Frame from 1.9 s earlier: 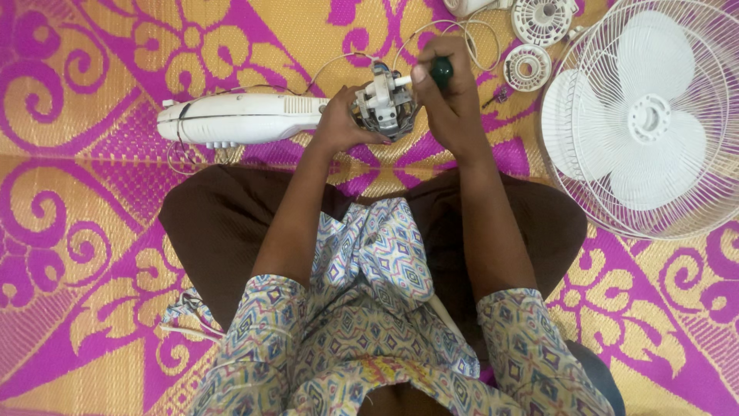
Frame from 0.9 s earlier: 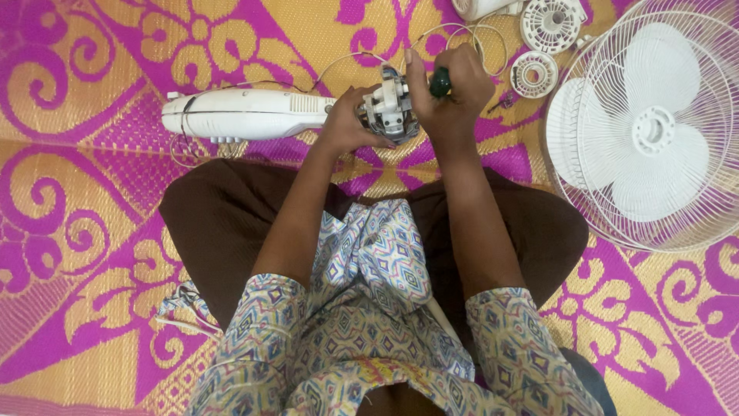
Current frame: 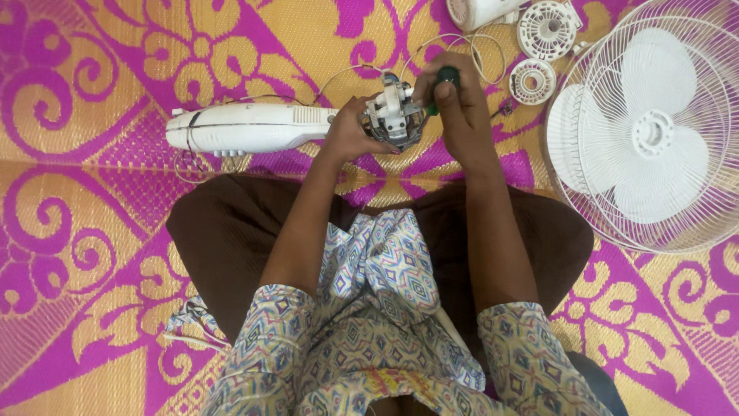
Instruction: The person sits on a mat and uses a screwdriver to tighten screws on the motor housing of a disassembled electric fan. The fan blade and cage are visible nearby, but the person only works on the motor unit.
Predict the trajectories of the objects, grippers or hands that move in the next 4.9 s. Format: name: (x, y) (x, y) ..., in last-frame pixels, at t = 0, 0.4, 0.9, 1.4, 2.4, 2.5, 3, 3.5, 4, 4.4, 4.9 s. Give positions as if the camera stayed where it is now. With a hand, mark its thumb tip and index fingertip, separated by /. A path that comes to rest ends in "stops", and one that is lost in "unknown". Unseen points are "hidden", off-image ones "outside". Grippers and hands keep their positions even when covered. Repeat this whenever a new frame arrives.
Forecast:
green-handled screwdriver: (439, 95) (445, 103) (447, 105) (449, 102) (444, 107) (442, 101) (444, 87) (454, 85) (441, 90) (448, 87) (444, 107)
right hand: (442, 86)/(428, 70) (459, 71)/(456, 63) (446, 103)/(449, 66) (418, 89)/(448, 92) (443, 90)/(437, 81) (428, 98)/(428, 83) (427, 96)/(448, 55) (430, 79)/(458, 63) (423, 101)/(441, 63) (421, 80)/(459, 50) (434, 111)/(438, 71)

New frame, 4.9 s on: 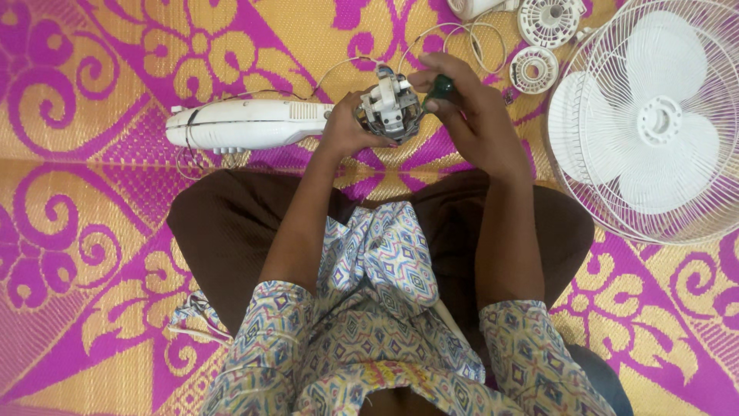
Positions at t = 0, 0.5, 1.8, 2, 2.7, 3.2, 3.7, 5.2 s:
fan motor unit with white stand: (388, 110) (389, 110) (396, 56) (408, 6) (420, 2) outside outside outside
green-handled screwdriver: (436, 96) (452, 87) (469, 94) (510, 71) (497, 101) (478, 99) (498, 71) (544, 77)
left hand: (393, 147)/(376, 94) (397, 145)/(372, 92) (409, 101)/(383, 41) (416, 80)/outside (371, 79)/outside (391, 62)/outside (395, 84)/outside (474, 75)/outside
right hand: (426, 100)/(428, 58) (438, 72)/(465, 53) (417, 104)/(455, 40) (443, 80)/outside (431, 80)/(497, 63) (417, 79)/(473, 36) (420, 86)/outside (481, 77)/outside

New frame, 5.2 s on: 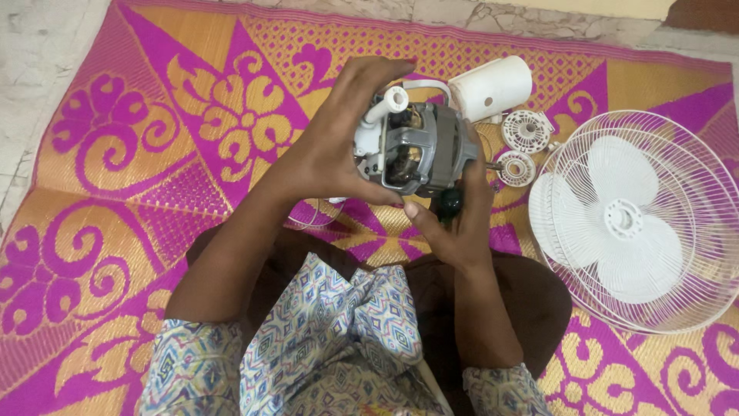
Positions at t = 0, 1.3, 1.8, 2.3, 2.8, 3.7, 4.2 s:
fan motor unit with white stand: (410, 148) (467, 168) (443, 179) (374, 194) (350, 206) stops
green-handled screwdriver: (449, 205) (500, 216) (442, 228) (384, 236) (361, 259) (374, 246) (370, 209)
left hand: (401, 198)/(404, 70) (430, 192)/(459, 177) (434, 211)/(419, 167) (375, 211)/(370, 195) (348, 221)/(339, 208) (348, 221)/(329, 211) (347, 220)/(330, 214)
right hand: (403, 200)/(461, 123) (476, 196)/(507, 183) (464, 206)/(470, 183) (391, 211)/(386, 208) (363, 224)/(366, 217) (373, 243)/(377, 229) (377, 210)/(386, 193)

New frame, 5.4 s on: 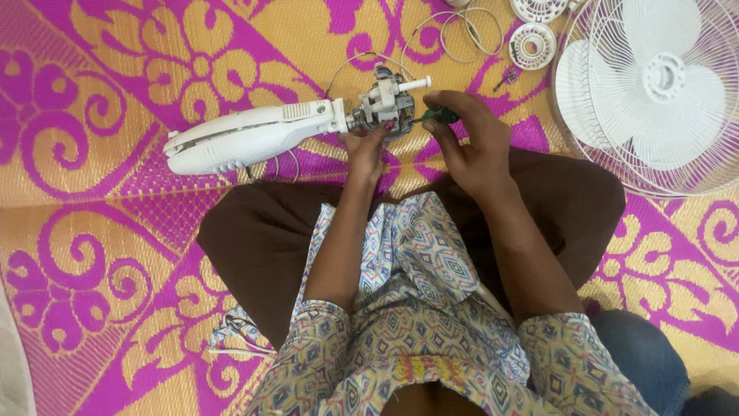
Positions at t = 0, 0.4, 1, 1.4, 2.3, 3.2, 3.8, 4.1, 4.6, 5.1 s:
green-handled screwdriver: (433, 116) (434, 116) (437, 114) (432, 109) (438, 92) (440, 111) (429, 103) (429, 99) (452, 107) (435, 100)
right hand: (427, 121)/(435, 95) (428, 123)/(436, 95) (431, 120)/(440, 93) (418, 119)/(432, 88) (408, 73)/(439, 73) (406, 124)/(430, 106) (454, 73)/(427, 78) (420, 111)/(428, 90) (421, 101)/(442, 78) (450, 87)/(435, 58)

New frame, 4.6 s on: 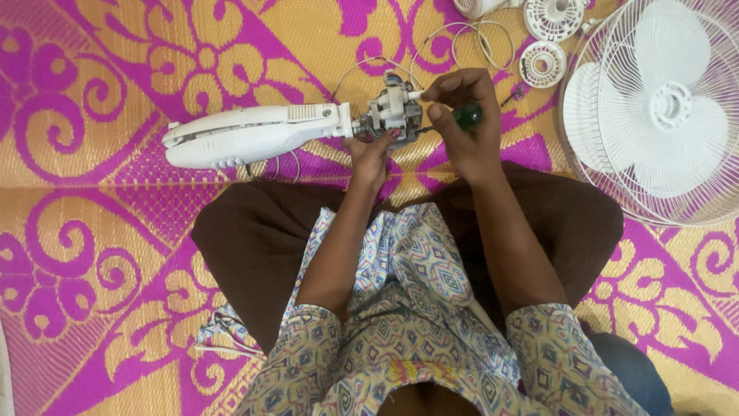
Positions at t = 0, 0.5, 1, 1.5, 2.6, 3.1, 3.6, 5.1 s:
green-handled screwdriver: (457, 119) (442, 112) (462, 121) (437, 111) (434, 104) (452, 107) (443, 113) (430, 128)
right hand: (428, 111)/(449, 90) (458, 101)/(444, 71) (420, 111)/(465, 109) (454, 96)/(430, 81) (440, 100)/(439, 55) (417, 98)/(451, 91) (441, 111)/(439, 81) (458, 110)/(418, 111)

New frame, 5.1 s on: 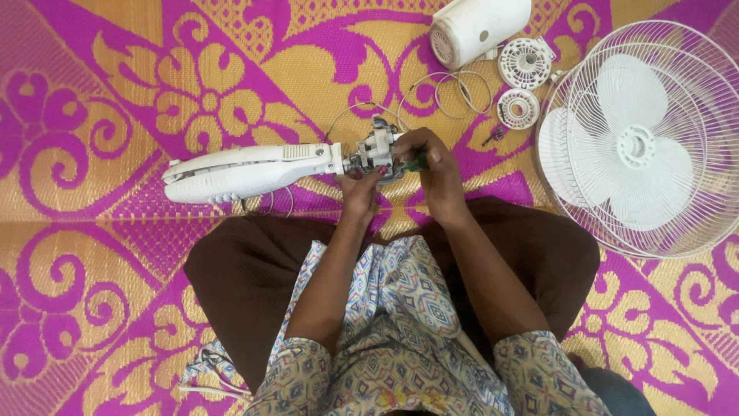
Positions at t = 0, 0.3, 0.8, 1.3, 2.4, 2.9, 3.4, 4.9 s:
green-handled screwdriver: (413, 164) (404, 159) (431, 167) (415, 165) (431, 156) (428, 156) (437, 161) (426, 157)
right hand: (437, 149)/(403, 149) (397, 171)/(394, 156) (400, 156)/(432, 153) (414, 158)/(407, 137) (413, 161)/(430, 137) (425, 162)/(426, 138) (427, 154)/(439, 140) (410, 164)/(421, 143)

